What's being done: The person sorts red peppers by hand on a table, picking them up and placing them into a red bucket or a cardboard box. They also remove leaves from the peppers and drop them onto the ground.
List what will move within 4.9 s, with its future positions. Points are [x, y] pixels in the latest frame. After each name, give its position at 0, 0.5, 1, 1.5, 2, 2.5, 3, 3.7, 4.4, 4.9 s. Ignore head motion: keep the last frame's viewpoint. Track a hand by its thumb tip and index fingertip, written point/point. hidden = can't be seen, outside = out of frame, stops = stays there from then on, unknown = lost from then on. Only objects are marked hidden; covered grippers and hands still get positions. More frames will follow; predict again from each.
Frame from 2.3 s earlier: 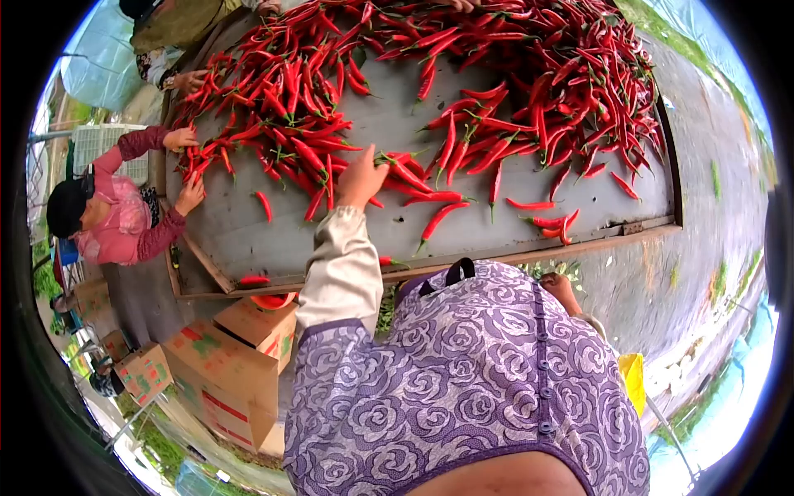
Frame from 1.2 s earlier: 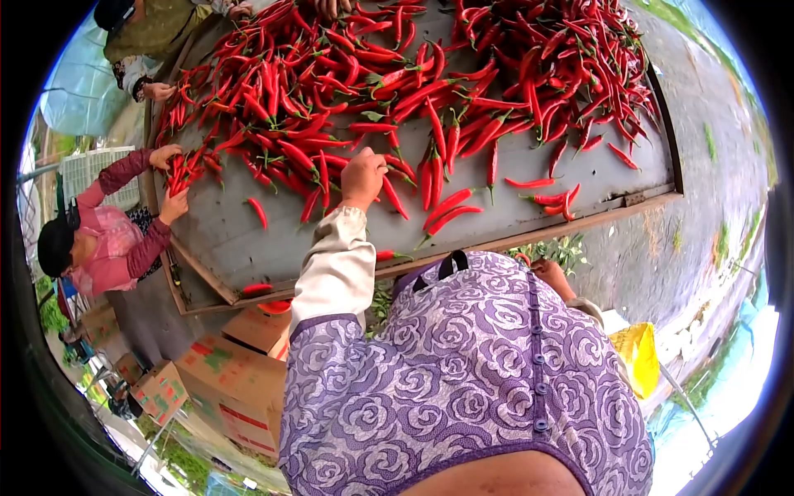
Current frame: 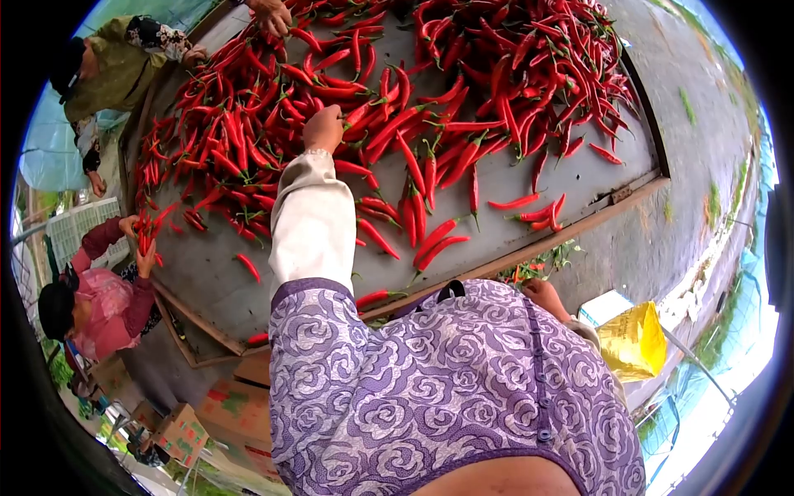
orange-red chili pepper: hidden hidden hidden hidden hidden hidden hidden hidden [248, 178] [257, 271]
left hand: [343, 122]/[338, 115] [354, 154]/[341, 154] [368, 159]/[352, 160] [363, 158]/[360, 164] [318, 362]/[317, 361] [262, 208]/[242, 199] [273, 182]/[249, 164] [210, 207]/[196, 205] [255, 187]/[247, 183] [262, 271]/[255, 269]
right hand: [526, 291]/[527, 289] [517, 269]/[523, 271] [514, 269]/[523, 269] [516, 265]/[523, 271] [505, 260]/[519, 276] [506, 257]/[515, 274] [506, 259]/[513, 272] [506, 260]/[515, 275] [505, 261]/[513, 273] [421, 292]/[388, 273]

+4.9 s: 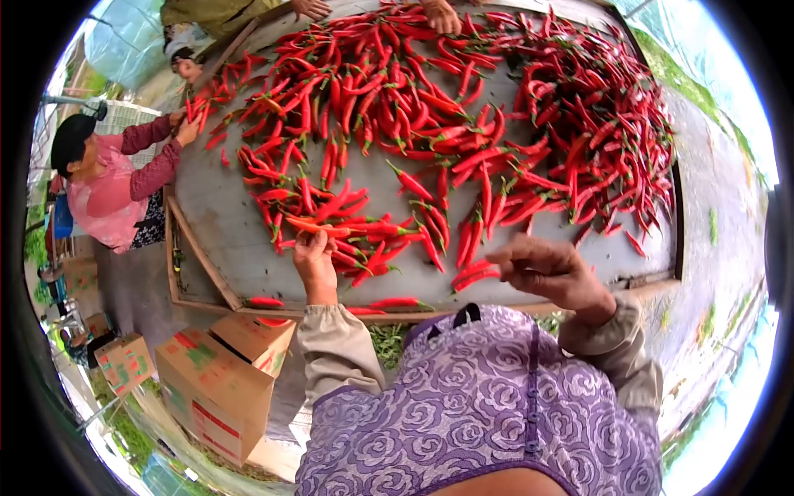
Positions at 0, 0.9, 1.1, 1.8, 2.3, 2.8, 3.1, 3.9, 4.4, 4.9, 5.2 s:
orange-red chili pepper: [316, 228] [318, 307] [322, 310] [250, 361] hidden hidden hidden hidden hidden hidden hidden
green pepper leaf: hidden hidden hidden hidden hidden hidden hidden hidden hidden [319, 201] [300, 188]
left hand: [321, 230]/[314, 226] [324, 311]/[309, 295] [327, 315]/[313, 302] [254, 362]/[242, 357] [307, 314]/[296, 309] [342, 262]/[347, 237] [315, 271]/[321, 257] [283, 240]/[287, 229] [316, 197]/[315, 192] [313, 208]/[314, 195] [295, 202]/[289, 197]
right hand: [512, 283]/[490, 259] outside outside outside [485, 435]/[464, 435] [531, 337]/[520, 328] [547, 315]/[538, 306] [529, 294]/[523, 289] stops

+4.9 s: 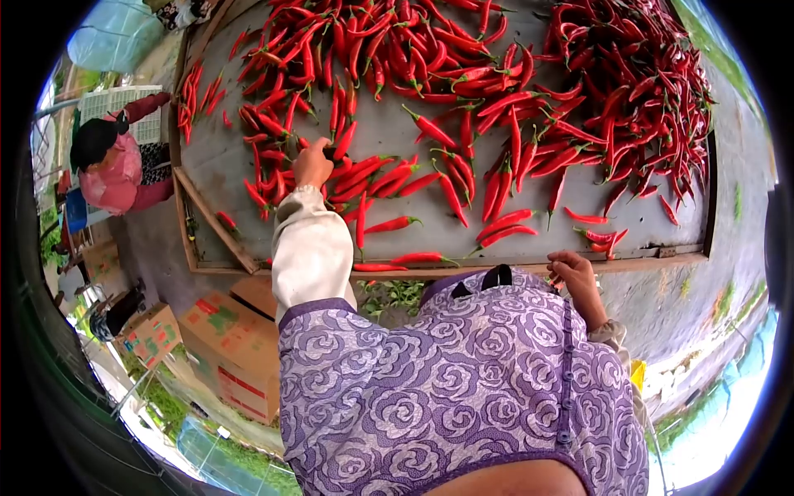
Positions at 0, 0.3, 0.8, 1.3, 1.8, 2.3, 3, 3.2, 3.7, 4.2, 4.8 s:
green pepper leaf: [330, 153] [307, 142] [395, 335] hidden hidden hidden hidden hidden hidden hidden hidden
small orange chili pepper: hidden hidden hidden hidden hidden hidden hidden hidden [492, 97] [492, 97] [481, 80]
left hand: [323, 161]/[325, 146] [301, 158]/[295, 153] [361, 277]/[357, 269] [359, 180]/[354, 171] [349, 164]/[344, 165] [382, 294]/[383, 275] [531, 156]/[538, 125] [568, 161]/[573, 122] [436, 134]/[440, 116] [368, 169]/[367, 163] [482, 94]/[477, 91]
right hand: [555, 265]/[550, 258] [555, 261]/[548, 255] [556, 261]/[550, 257] [566, 270]/[561, 264] [561, 270]/[556, 262] [554, 264]/[548, 258] [560, 286]/[555, 278] [572, 289]/[567, 284] [568, 280]/[564, 275] stops

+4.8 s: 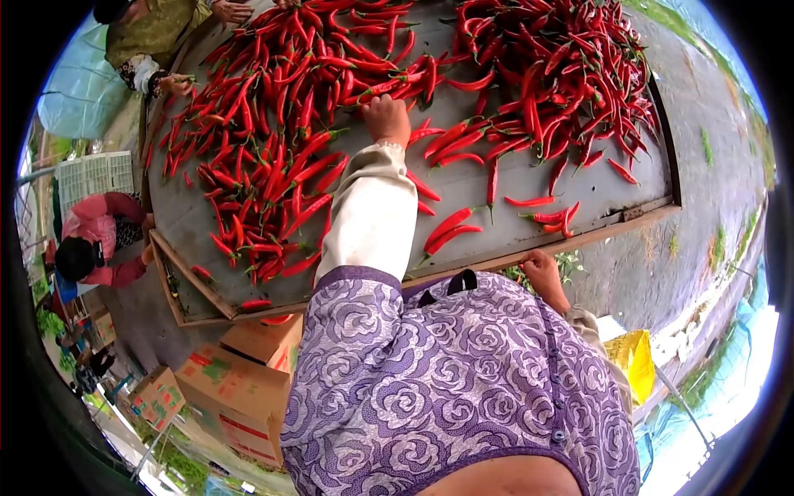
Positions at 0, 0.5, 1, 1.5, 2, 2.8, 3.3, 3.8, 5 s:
small orange chili pepper: [387, 98] [353, 308] hidden hidden hidden hidden hidden hidden hidden
left hand: [399, 110]/[394, 109] [351, 308]/[350, 300] [305, 162]/[302, 162] [308, 151]/[304, 153] [364, 289]/[359, 282] [352, 161]/[348, 137] [354, 166]/[352, 154] [498, 148]/[511, 127] [339, 222]/[340, 196]

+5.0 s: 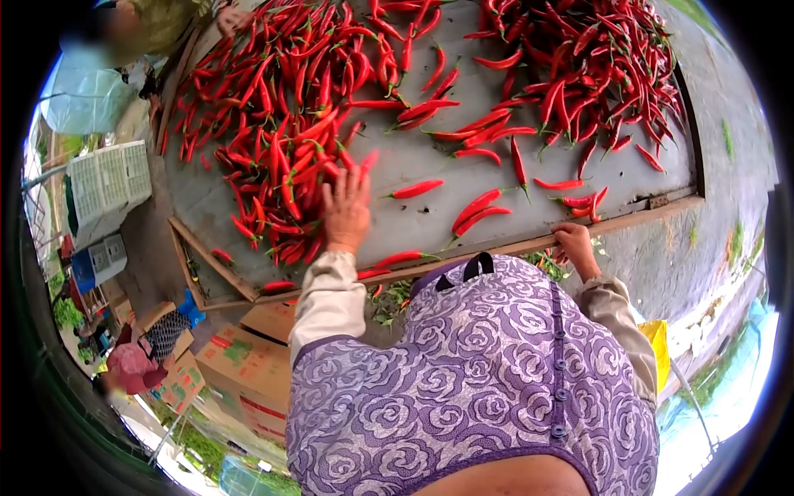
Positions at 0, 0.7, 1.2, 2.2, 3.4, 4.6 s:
left hand: [362, 203]/[363, 176] [492, 142]/[509, 121] [362, 186]/[365, 174] [425, 267]/[416, 262] [486, 208]/[481, 203] [427, 240]/[418, 235]
right hand: [559, 233]/[552, 231] [559, 233]/[552, 231] [572, 231]/[566, 225] [586, 69]/[585, 47] [571, 130]/[565, 123] [567, 129]/[588, 109]

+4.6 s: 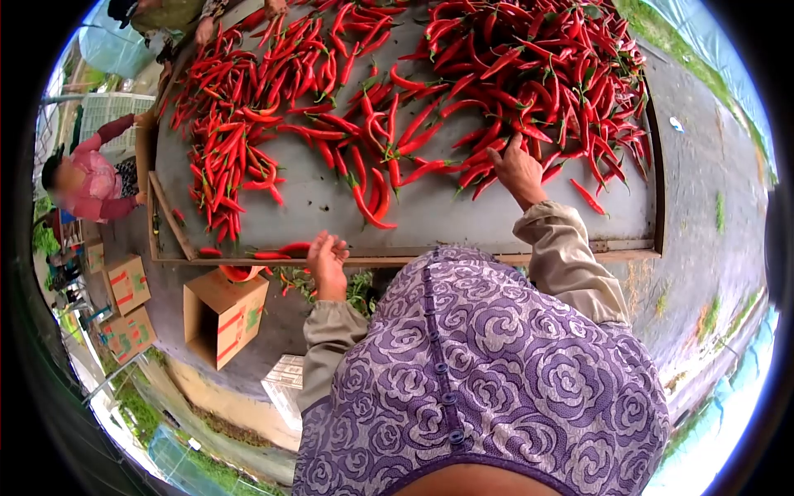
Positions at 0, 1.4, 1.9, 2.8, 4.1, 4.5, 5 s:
left hand: [328, 237]/[325, 231] [339, 240]/[338, 234] [326, 230]/[303, 230] [322, 231]/[303, 230] [326, 233]/[307, 231] [330, 231]/[312, 226] [426, 181]/[427, 155]
right hand: [490, 151]/[524, 135] [483, 149]/[520, 138] [438, 135]/[441, 128] [388, 81]/[389, 81] [308, 240]/[291, 232] [522, 116]/[521, 104] [570, 119]/[579, 108]

